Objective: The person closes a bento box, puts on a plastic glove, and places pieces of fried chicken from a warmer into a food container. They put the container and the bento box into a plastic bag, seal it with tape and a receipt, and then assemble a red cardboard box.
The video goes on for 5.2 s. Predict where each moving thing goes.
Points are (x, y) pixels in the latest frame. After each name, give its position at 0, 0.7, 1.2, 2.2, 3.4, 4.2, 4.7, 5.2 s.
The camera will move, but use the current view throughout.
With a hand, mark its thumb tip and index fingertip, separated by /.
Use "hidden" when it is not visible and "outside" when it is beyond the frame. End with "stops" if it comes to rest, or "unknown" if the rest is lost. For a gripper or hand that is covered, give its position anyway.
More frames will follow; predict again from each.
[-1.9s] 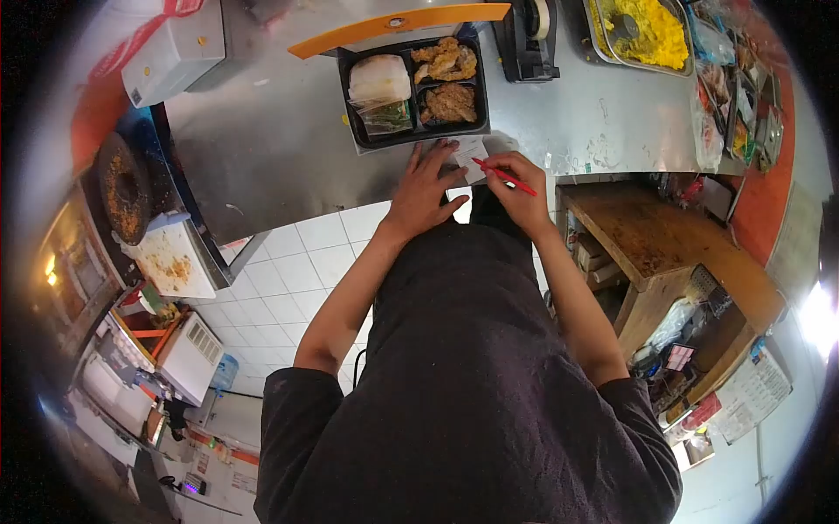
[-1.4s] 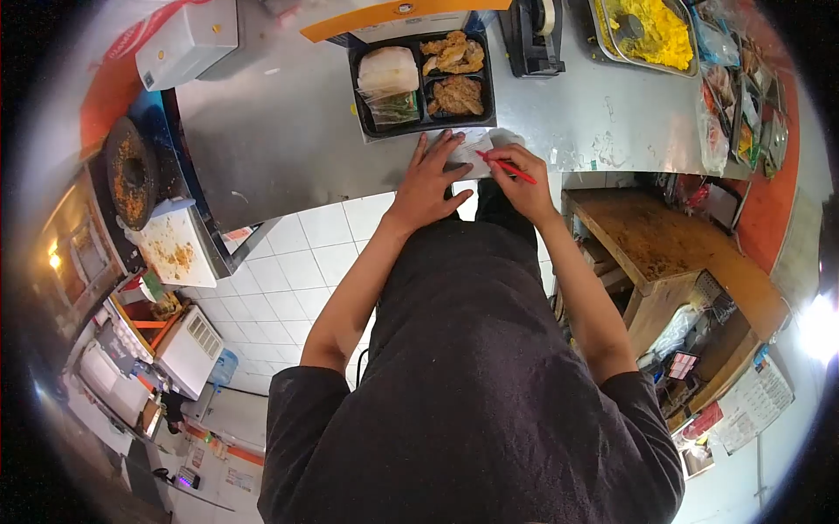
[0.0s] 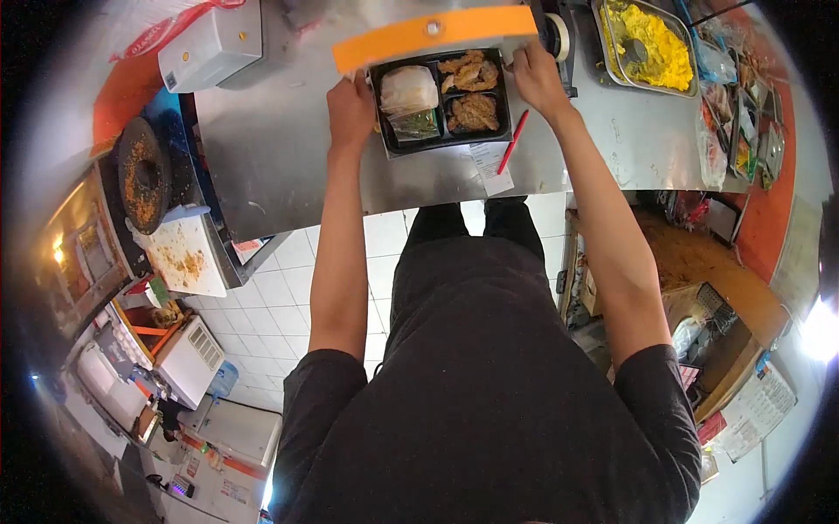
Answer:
orange Mang Katsu bento box: (439, 89) (440, 107) (429, 118) (415, 95) (371, 46) (408, 29) (431, 55) (442, 62)
left hand: (362, 74)/(358, 78) (383, 136)/(370, 134) (374, 143)/(370, 155) (364, 114)/(361, 127) (342, 77)/(339, 83) (359, 87)/(376, 87) (391, 129)/(404, 118) (414, 113)/(410, 107)
right hand: (513, 44)/(520, 40) (509, 106)/(508, 88) (491, 139)/(505, 117) (471, 102)/(478, 101) (577, 100)/(566, 104) (450, 106)/(453, 96) (514, 140)/(515, 128) (533, 98)/(531, 78)

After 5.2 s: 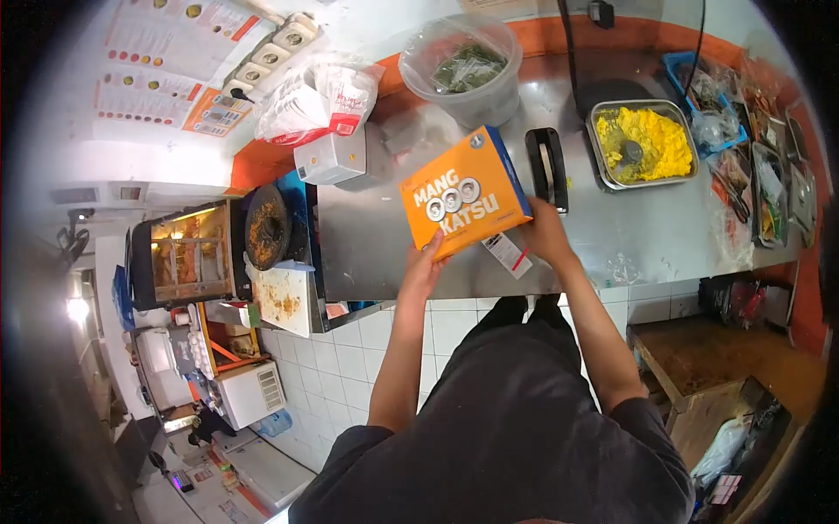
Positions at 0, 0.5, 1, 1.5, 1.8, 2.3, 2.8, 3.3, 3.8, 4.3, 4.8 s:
orange Mang Katsu bento box: (465, 194) (461, 214) stops
sliding glass warmer door: hidden hidden hidden (175, 324) (173, 311) (187, 287) (194, 285) stops
left hand: (437, 227)/(441, 224) (418, 259)/(398, 251) (379, 419)/(387, 413) (312, 400)/(321, 400) (269, 379)/(278, 378) (214, 341)/(215, 336) (169, 325)/(164, 318) (149, 326)/(147, 326) (155, 329)/(151, 327) (153, 323)/(146, 320) (154, 326)/(147, 322)
right hand: (515, 215)/(516, 200) (488, 301)/(491, 299) (335, 380)/(341, 372) (223, 352)/(226, 354) (186, 307)/(188, 305) (185, 304)/(192, 296) (181, 319)/(182, 308) (153, 330)/(151, 326) (150, 323)/(146, 319) stops

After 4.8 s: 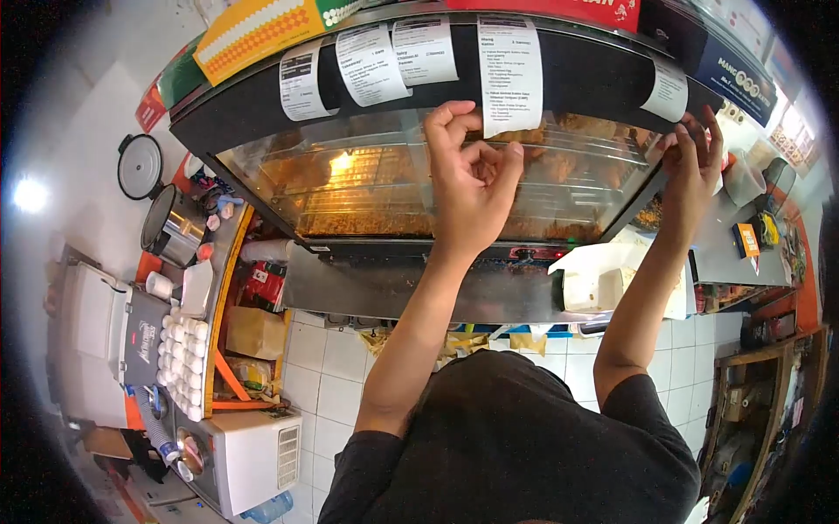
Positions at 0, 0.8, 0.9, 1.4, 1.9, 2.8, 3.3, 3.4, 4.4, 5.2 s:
clear plastic glove: hidden hidden hidden hidden (609, 219) (519, 287) (307, 352) (276, 365) (151, 302) (119, 304)
left hand: (518, 145)/(473, 102) (520, 150)/(475, 101) (515, 153)/(470, 104) (479, 210)/(455, 182) (507, 393)/(490, 389) (508, 298)/(498, 288) (332, 384)/(320, 375) (304, 389)/(290, 379) (145, 321)/(141, 309) (112, 290)/(113, 283)
right hand: (681, 124)/(701, 104) (688, 138)/(705, 118) (686, 140)/(703, 119) (680, 208)/(677, 195) (607, 235)/(605, 226) (538, 296)/(530, 289) (319, 359)/(314, 350) (284, 358)/(278, 354) (158, 275)/(150, 285) (114, 300)/(121, 309)

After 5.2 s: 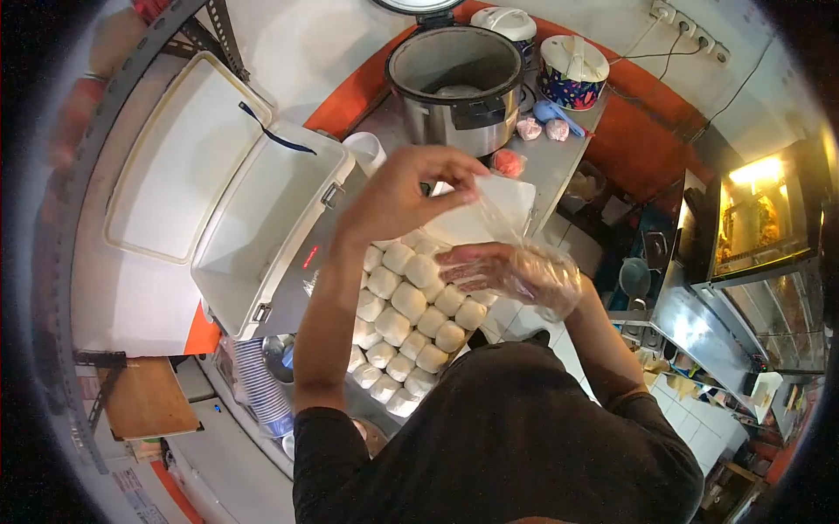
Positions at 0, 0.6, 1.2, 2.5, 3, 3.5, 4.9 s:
clear plastic glove: (524, 266) (538, 212) (596, 259) hidden hidden hidden hidden
small printed paper food container: hidden hidden hidden hidden hidden (636, 185) (709, 331)
left hand: (476, 192)/(483, 171) (462, 211)/(461, 205) (495, 324)/(494, 322) unknown
right hand: (523, 253)/(449, 251) (585, 232)/(570, 184) (599, 247)/(599, 252) unknown

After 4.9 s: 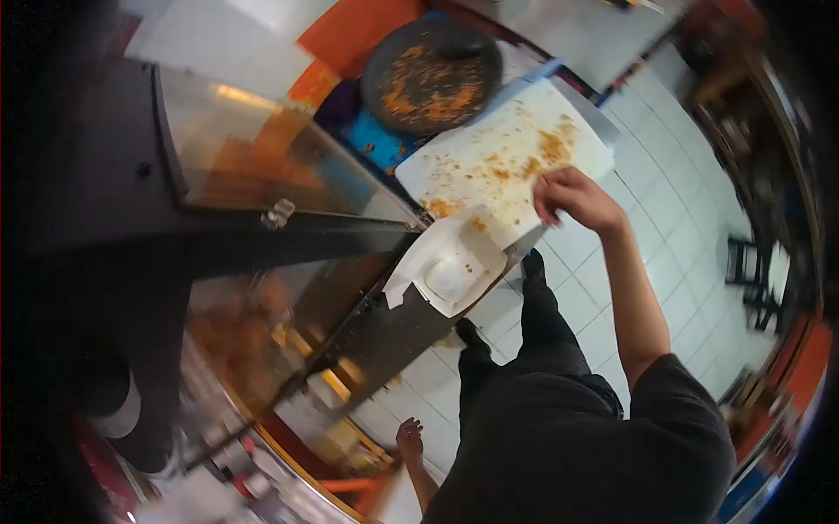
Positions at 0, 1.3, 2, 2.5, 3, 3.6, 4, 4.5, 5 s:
clear plastic glove: hidden hidden (467, 279) (507, 315) (500, 451) (455, 470) (381, 459) (354, 462) (359, 468)
left hand: (417, 417)/(415, 412) (597, 372)/(594, 368) (481, 278)/(470, 275) (501, 306)/(483, 303) (497, 470)/(479, 452) (457, 474)/(440, 468) (372, 463)/(361, 455) (343, 466)/(341, 459) (363, 466)/(351, 466)
right hand: (538, 185)/(546, 207) (469, 272)/(467, 267) (472, 267)/(473, 264) (505, 315)/(499, 310) (478, 429)/(475, 428) (427, 476)/(422, 477) (339, 470)/(330, 472) (318, 447)/(309, 442) (358, 474)/(359, 466)

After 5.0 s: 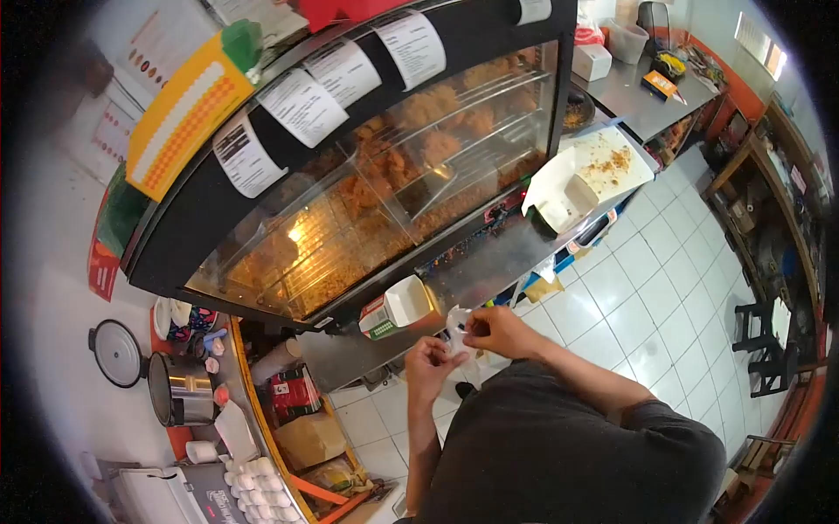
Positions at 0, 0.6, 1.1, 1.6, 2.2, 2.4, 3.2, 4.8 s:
clear plastic glove: (463, 343) (516, 241) (528, 159) (541, 175) (530, 206) (547, 211) (313, 306) (273, 206)
left hand: (460, 351)/(445, 348) (502, 280)/(504, 243) (571, 219)/(560, 178) (579, 229)/(582, 189) (553, 253)/(554, 245) (318, 241)/(282, 278) (369, 348)/(364, 350) (306, 334)/(284, 303)
right hand: (470, 337)/(472, 330) (547, 239)/(549, 230) (591, 210)/(580, 193) (588, 159)/(545, 154) (551, 159)/(498, 172) (557, 175)/(524, 170) (297, 312)/(283, 299) (259, 204)/(248, 213)

